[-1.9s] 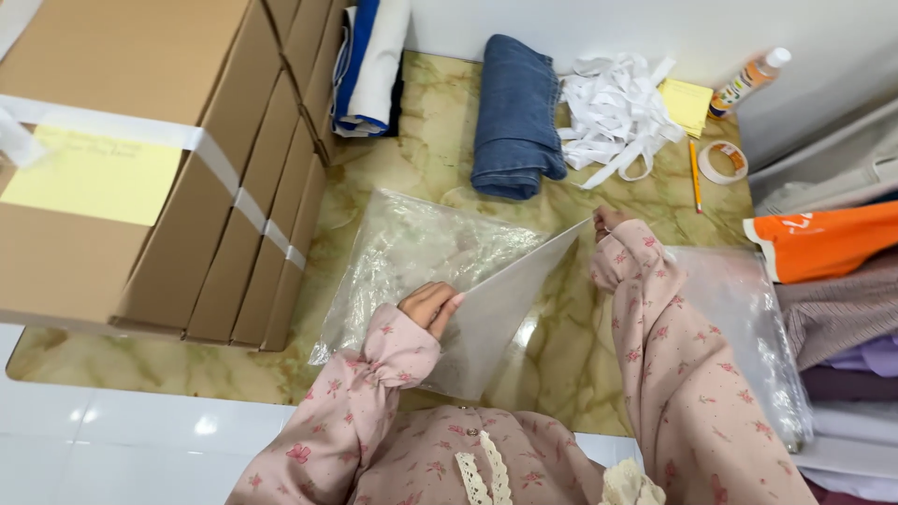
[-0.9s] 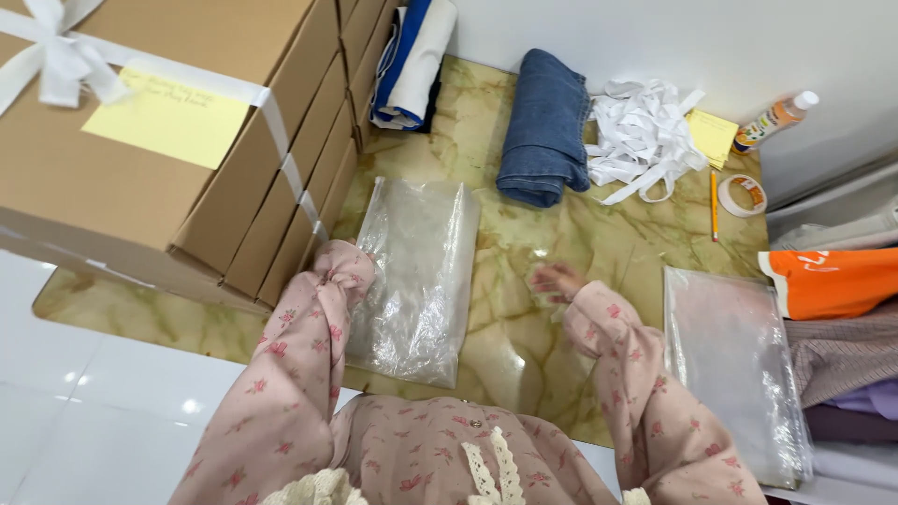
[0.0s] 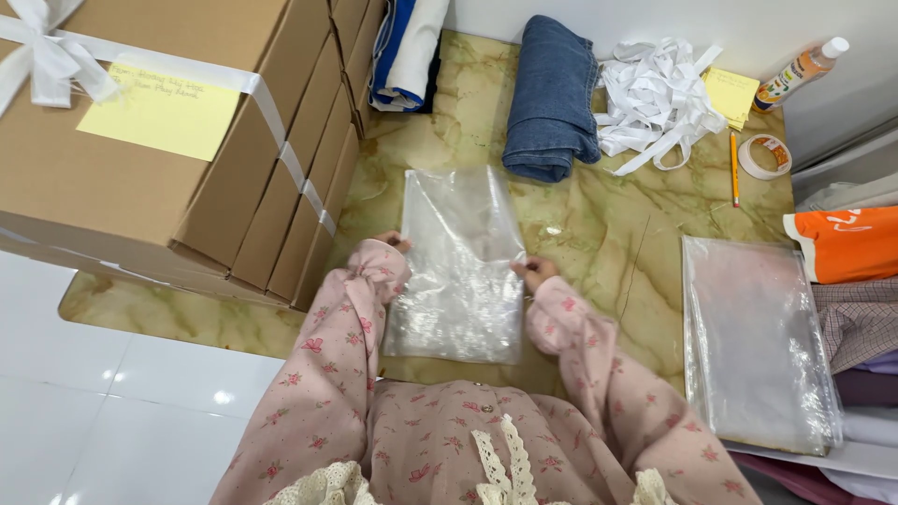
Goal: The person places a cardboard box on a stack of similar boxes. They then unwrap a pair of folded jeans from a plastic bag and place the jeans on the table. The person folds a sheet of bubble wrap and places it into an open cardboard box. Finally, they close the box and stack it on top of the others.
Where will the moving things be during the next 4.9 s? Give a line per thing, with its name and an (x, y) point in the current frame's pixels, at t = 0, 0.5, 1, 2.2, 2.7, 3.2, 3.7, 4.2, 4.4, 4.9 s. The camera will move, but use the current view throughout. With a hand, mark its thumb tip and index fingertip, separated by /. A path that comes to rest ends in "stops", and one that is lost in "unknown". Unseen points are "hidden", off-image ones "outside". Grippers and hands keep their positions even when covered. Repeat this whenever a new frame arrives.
left hand: (413, 240)/(406, 246) (419, 223)/(416, 221) (418, 225)/(411, 227) (452, 221)/(440, 198) (443, 228)/(440, 205) (443, 228)/(440, 204) (440, 231)/(438, 209) (426, 262)/(423, 236) stops
right hand: (507, 264)/(515, 266) (514, 189)/(520, 180) (514, 192)/(526, 197) (480, 212)/(502, 187) (529, 220)/(541, 212) (528, 226)/(546, 209) (493, 220)/(517, 192) (467, 290)/(479, 259) (488, 293)/(502, 264) (464, 327)/(474, 291)

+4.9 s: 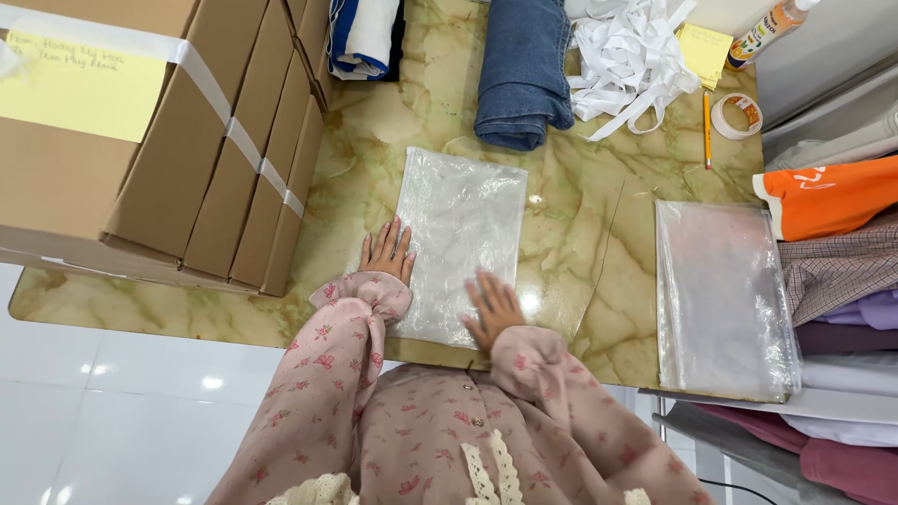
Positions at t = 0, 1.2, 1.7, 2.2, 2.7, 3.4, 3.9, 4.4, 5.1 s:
clear plastic bag: (456, 245) (685, 312) (695, 322) (695, 317) (701, 321) (685, 313) stops
left hand: (414, 256)/(409, 230) (626, 286)/(618, 288) (626, 295)/(620, 294) (613, 277)/(609, 278) (608, 286)/(608, 287) (612, 290)/(599, 285) (616, 288)/(608, 286) (612, 285)/(600, 284) (612, 281)/(604, 284)
right hand: (459, 318)/(467, 280) (728, 297)/(734, 287) (726, 311)/(727, 301) (716, 316)/(728, 298) (714, 308)/(719, 305) (703, 306)/(710, 304) (705, 310)/(714, 305) (696, 307)/(704, 308) (699, 303)/(705, 304)

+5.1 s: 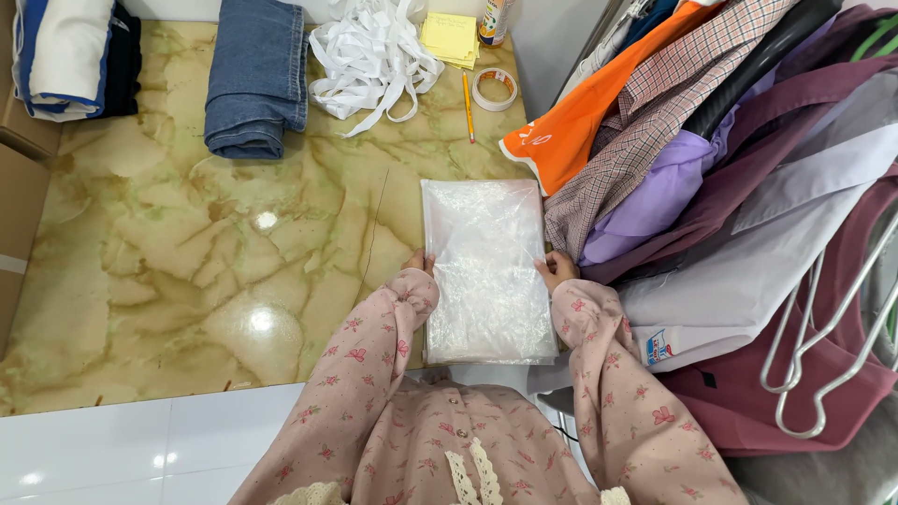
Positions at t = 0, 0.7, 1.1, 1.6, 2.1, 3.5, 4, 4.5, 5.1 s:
clear plastic bag: (485, 271) (487, 271) (487, 272) (486, 272) (490, 272) (463, 227) stops
left hand: (432, 256)/(430, 261) (432, 258)/(430, 260) (434, 258)/(431, 258) (435, 256)/(425, 256) (445, 261)/(434, 258) (14, 147)/(39, 147) outside outside outside
right hand: (534, 260)/(541, 260) (534, 257)/(547, 260) (539, 267)/(547, 269) (540, 262)/(548, 262) (544, 261)/(550, 255) (143, 152)/(145, 148) outside outside outside

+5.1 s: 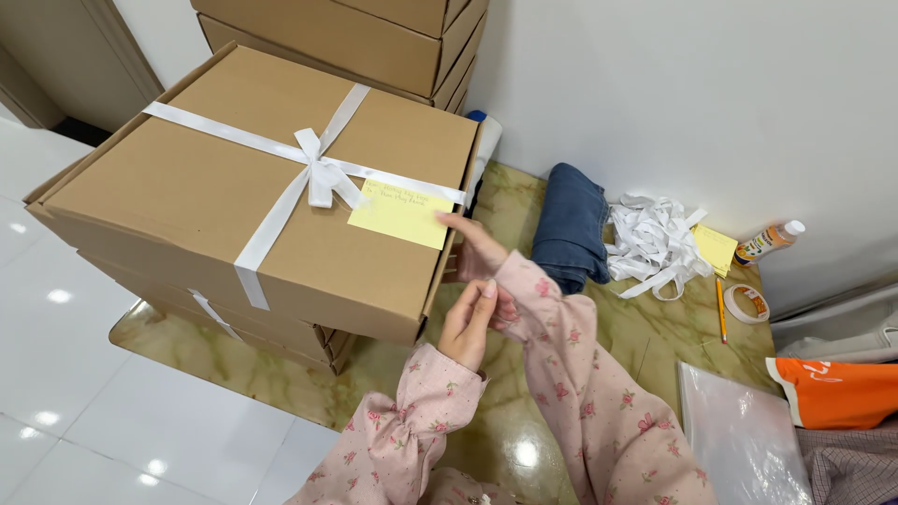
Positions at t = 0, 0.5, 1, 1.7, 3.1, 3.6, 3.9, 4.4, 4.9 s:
flat brown cardboard box: (288, 182) (470, 219) (553, 354) (547, 358) (546, 343) stops
yellow paper note: (401, 212) (590, 276) (640, 408) (618, 401) (676, 404) (725, 327) (731, 288) (717, 239) (721, 238)
white ribbon: (317, 166) (497, 218) (554, 350) (555, 366) stops
left hand: (489, 285)/(507, 299) (538, 321)/(555, 328) (530, 316)/(523, 316) (531, 354)/(523, 340) (534, 326)/(528, 331) (606, 277)/(601, 275) (592, 259)/(587, 266) (585, 261)/(580, 266) (585, 261)/(579, 267)
right hand: (442, 199)/(445, 213) (596, 275)/(569, 278) (681, 406)/(670, 393) (637, 408)/(650, 401) (712, 415)/(708, 418) (728, 350)/(738, 363) (743, 310)/(750, 309) (733, 251)/(737, 249) (749, 266)/(753, 261)

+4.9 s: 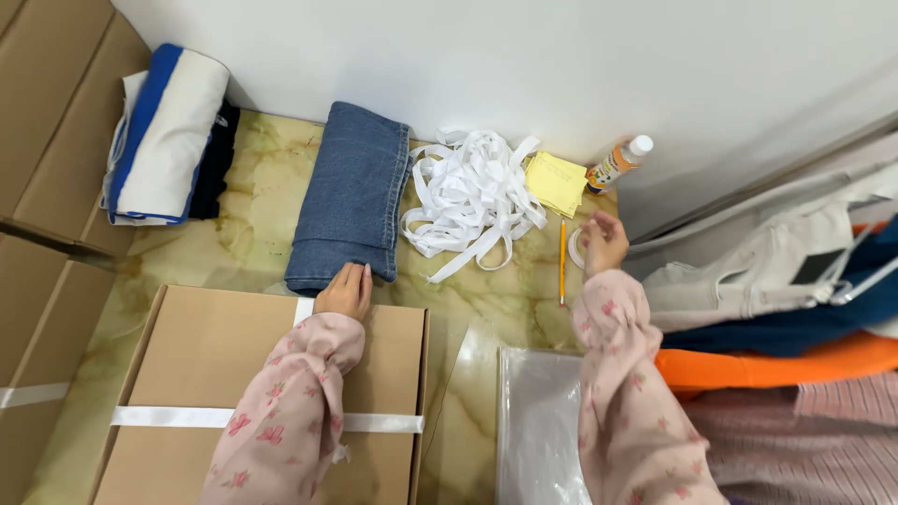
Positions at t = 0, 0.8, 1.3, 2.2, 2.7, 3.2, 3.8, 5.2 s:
white ribbon: (347, 425) (347, 425) (325, 407) (356, 395) (344, 398) (340, 398) (312, 389) (314, 402)
left hand: (369, 267)/(364, 275) (300, 373)/(303, 367) (279, 389)/(280, 385) (329, 436)/(322, 393) (332, 434)/(319, 415) (320, 432)/(316, 418) (279, 390)/(273, 381) (170, 378)/(164, 405)
right hand: (591, 219)/(597, 211) (403, 394)/(409, 383) (332, 442)/(342, 438) (511, 408)/(516, 416) (310, 429)/(321, 405) (318, 388)/(321, 387) (481, 425)/(478, 401) (482, 422)/(484, 432)

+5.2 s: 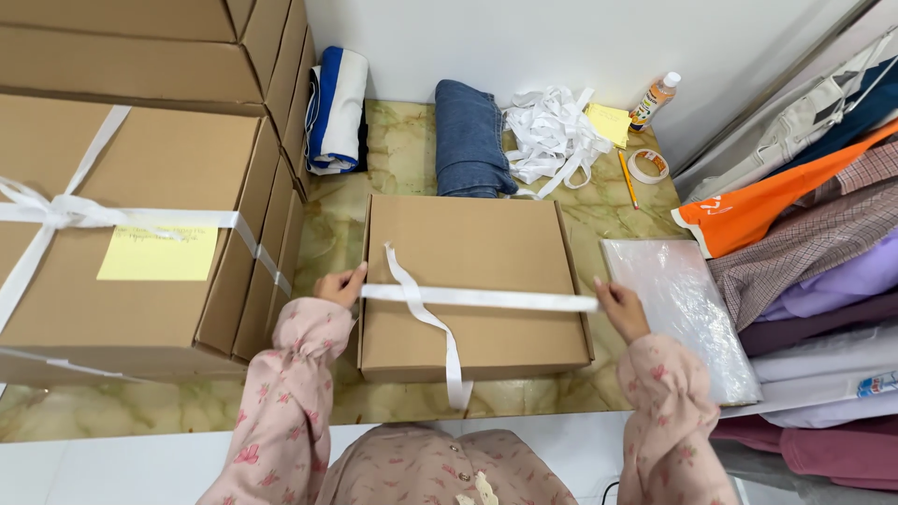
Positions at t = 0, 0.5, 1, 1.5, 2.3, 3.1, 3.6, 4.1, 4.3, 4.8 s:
white ribbon: (456, 297) (431, 395) (438, 394) (457, 387) (461, 392) (444, 372) (453, 369) (452, 341) (483, 319) (487, 259)
left hand: (367, 268)/(359, 293) (337, 362)/(338, 392) (416, 386)/(398, 389) (472, 392)/(461, 393) (458, 363)/(461, 364) (439, 351)/(437, 360) (457, 332)/(458, 351) (434, 306)/(444, 331) (490, 311)/(490, 323) (495, 273)/(490, 285)
right hand: (594, 281)/(595, 296) (556, 384)/(558, 381) (451, 423)/(449, 418) (481, 393)/(477, 387) (470, 382)/(465, 378) (495, 361)/(483, 350) (486, 378)/(477, 335) (489, 356)/(484, 339) (503, 317)/(499, 303) (533, 254)/(528, 245)

